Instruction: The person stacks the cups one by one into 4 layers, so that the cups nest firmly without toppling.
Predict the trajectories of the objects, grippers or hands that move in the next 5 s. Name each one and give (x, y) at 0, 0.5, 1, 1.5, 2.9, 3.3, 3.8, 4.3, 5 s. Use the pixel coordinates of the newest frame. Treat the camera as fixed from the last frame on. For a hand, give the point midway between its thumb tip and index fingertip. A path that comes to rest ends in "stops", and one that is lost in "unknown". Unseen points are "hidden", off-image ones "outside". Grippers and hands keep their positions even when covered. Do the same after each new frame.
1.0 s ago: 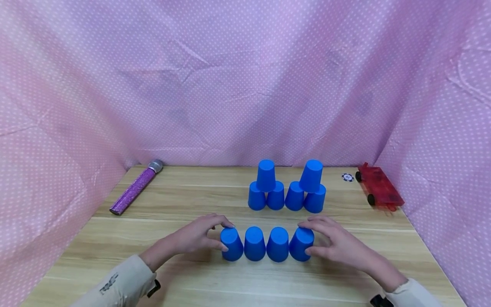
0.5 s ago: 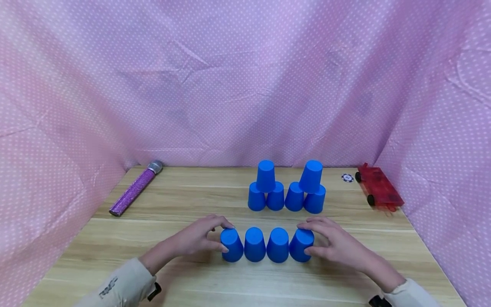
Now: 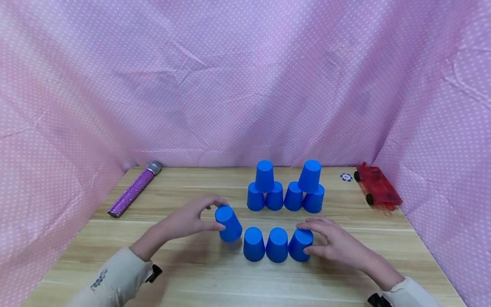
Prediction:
blue plastic cup: (228, 223) (255, 163) (290, 152) (290, 164) (289, 176) stops
left hand: (224, 216) (250, 157) (287, 143) (291, 155) (289, 168) (291, 162) (268, 198) (253, 235) (254, 242)

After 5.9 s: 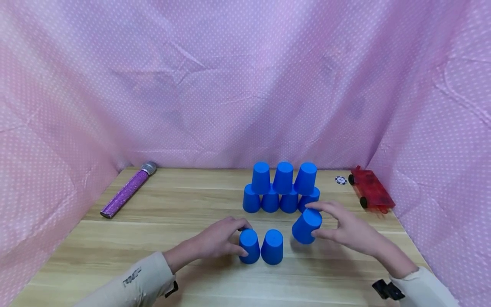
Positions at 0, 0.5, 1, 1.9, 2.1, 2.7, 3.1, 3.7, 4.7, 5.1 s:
blue plastic cup: (307, 226) (316, 197) (313, 158) (301, 151) stops
right hand: (309, 221) (318, 191) (316, 148) (303, 141) stops

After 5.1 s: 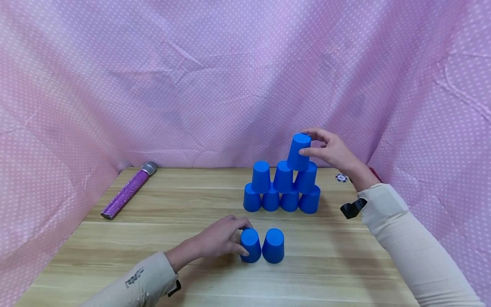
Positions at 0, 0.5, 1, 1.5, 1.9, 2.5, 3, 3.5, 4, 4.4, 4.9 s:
blue plastic cup: (250, 246) (250, 246) (250, 245) (251, 245) (250, 245) (250, 245) (247, 233) (250, 156) (271, 149) (273, 151) (274, 153)
left hand: (250, 245) (249, 245) (249, 244) (249, 244) (249, 244) (250, 244) (246, 229) (247, 153) (271, 142) (274, 145) (274, 146)
right hand: (301, 142) (303, 141) (316, 138) (287, 223) (269, 241) stops

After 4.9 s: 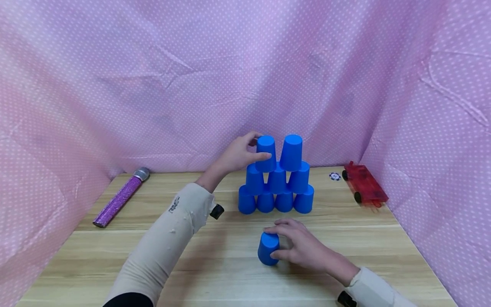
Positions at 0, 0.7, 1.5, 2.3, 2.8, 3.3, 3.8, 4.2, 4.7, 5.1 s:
blue plastic cup: (268, 249) (268, 248) (267, 247) (273, 238) (296, 209) (308, 154) (298, 126) (283, 120) (278, 122) (277, 122)
left hand: (265, 147) (251, 149) (244, 197) stops

